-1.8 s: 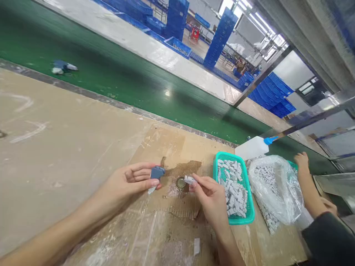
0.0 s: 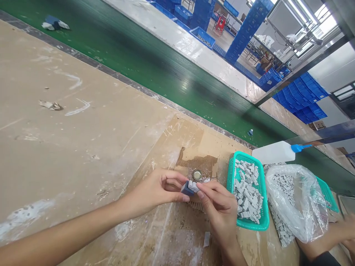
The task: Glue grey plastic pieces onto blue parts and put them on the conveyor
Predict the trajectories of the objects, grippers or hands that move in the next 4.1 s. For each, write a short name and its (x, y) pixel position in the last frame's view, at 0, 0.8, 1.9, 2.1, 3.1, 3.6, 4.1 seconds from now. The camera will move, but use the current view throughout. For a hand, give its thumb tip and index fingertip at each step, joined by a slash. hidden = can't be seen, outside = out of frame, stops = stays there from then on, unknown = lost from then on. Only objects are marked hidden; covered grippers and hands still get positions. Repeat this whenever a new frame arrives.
blue plastic part: (187, 190) (176, 177) (179, 94) (176, 92) (155, 77) stops
small grey plastic piece: (193, 186) (185, 177) (183, 97) (179, 94) (161, 78) stops
blue plastic part: hidden hidden (244, 124) (244, 124) (218, 126) (184, 154) (179, 150)
small grey plastic piece: hidden hidden hidden (238, 166) (246, 196) (207, 177) (198, 176)
left hand: (191, 201)/(192, 189) (188, 186)/(189, 176) (206, 98)/(193, 96) unknown
right hand: (200, 194)/(195, 186) (204, 191)/(202, 174) (232, 171)/(234, 173) (240, 171)/(238, 172) (248, 199)/(241, 192) (211, 184)/(208, 176) (204, 185)/(198, 177)

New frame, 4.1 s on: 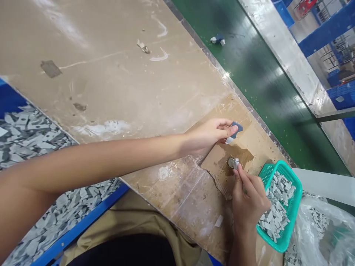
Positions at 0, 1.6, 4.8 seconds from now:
blue plastic part: (236, 129) (227, 169) hidden
small grey plastic piece: (236, 163) (224, 170) hidden
left hand: (241, 129)/(239, 134) (232, 175)/(237, 177) unknown
right hand: (239, 174)/(237, 163) (243, 185)/(243, 172) (268, 184)/(262, 176)

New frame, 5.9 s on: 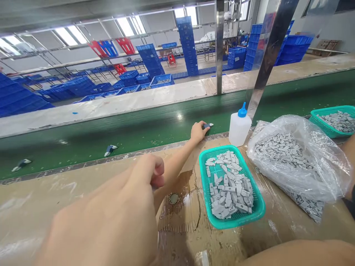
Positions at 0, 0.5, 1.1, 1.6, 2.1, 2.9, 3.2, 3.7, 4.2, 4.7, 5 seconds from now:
blue plastic part: (206, 126) (121, 188) (102, 209) (108, 211) (108, 216) (111, 232) (101, 233) (63, 227) (81, 185) (94, 153) (94, 153)
small grey plastic piece: hidden (109, 205) (126, 218) (126, 222) (124, 223) (88, 239) (70, 240) (60, 221) (76, 184) (88, 156) (88, 156)
white glue bottle with blue nozzle: (240, 128) (240, 128) (240, 128) (240, 128) (240, 128) (240, 128) (240, 128) (240, 128) (240, 128) (242, 124) (149, 125)
left hand: (210, 127)/(207, 125) (141, 181)/(144, 166) (139, 194)/(140, 187) (140, 200)/(142, 193) (141, 205)/(143, 197) (152, 222)/(149, 219) (152, 220)/(158, 202) (139, 205)/(140, 192) (174, 125)/(167, 123) (249, 138)/(239, 121) (170, 138)/(149, 114)

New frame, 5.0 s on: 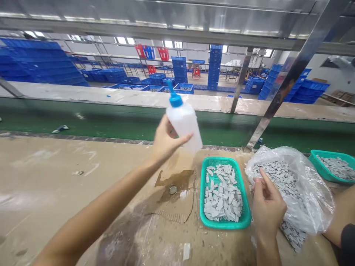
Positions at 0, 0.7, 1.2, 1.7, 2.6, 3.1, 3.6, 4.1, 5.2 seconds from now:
white glue bottle with blue nozzle: (184, 124) (124, 206) (121, 199) (123, 197) (217, 134) (241, 145) stops
blue plastic part: (260, 141) (260, 141) (260, 141) (260, 141) (260, 141) (230, 139) (213, 137) (183, 143) (139, 178)
small grey plastic piece: hidden hidden hidden hidden hidden hidden hidden (220, 176) (193, 179)
left hand: (194, 137)/(182, 117) (127, 213)/(145, 184) (127, 205)/(147, 184) (129, 203)/(148, 185) (221, 145)/(215, 122) (238, 154)/(238, 137) (216, 139)/(211, 138) (182, 143)/(183, 139) (146, 179)/(153, 176)
right hand: (258, 180)/(262, 170) (249, 180)/(254, 170) (250, 180)/(256, 170) (250, 182)/(256, 170) (250, 181)/(247, 171) (246, 183)/(239, 174) (233, 187)/(222, 178) (225, 180)/(219, 174) (191, 178)/(198, 175)

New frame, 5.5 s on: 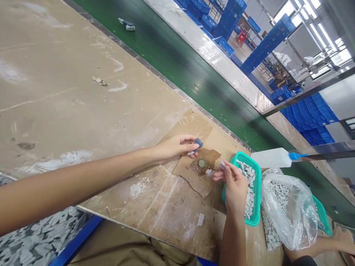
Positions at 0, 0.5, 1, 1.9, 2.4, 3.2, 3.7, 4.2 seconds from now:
blue plastic part: (197, 144) (201, 157) (197, 144) (197, 149) (196, 148) (200, 167) (198, 169) (194, 168)
small grey plastic piece: (223, 164) (212, 162) (212, 162) (202, 163) (207, 161) (205, 166) (200, 166) (197, 165)
left hand: (203, 147)/(201, 147) (204, 160)/(206, 159) (201, 150)/(201, 148) (200, 154)/(202, 154) (199, 154)/(199, 151) (196, 170)/(203, 168) (196, 173)/(202, 172) (194, 174)/(200, 173)
right hand: (225, 164)/(221, 161) (214, 164)/(212, 161) (213, 167)/(213, 161) (205, 168)/(205, 162) (208, 168)/(209, 160) (209, 173)/(211, 165) (205, 176)/(203, 166) (203, 177)/(197, 165)

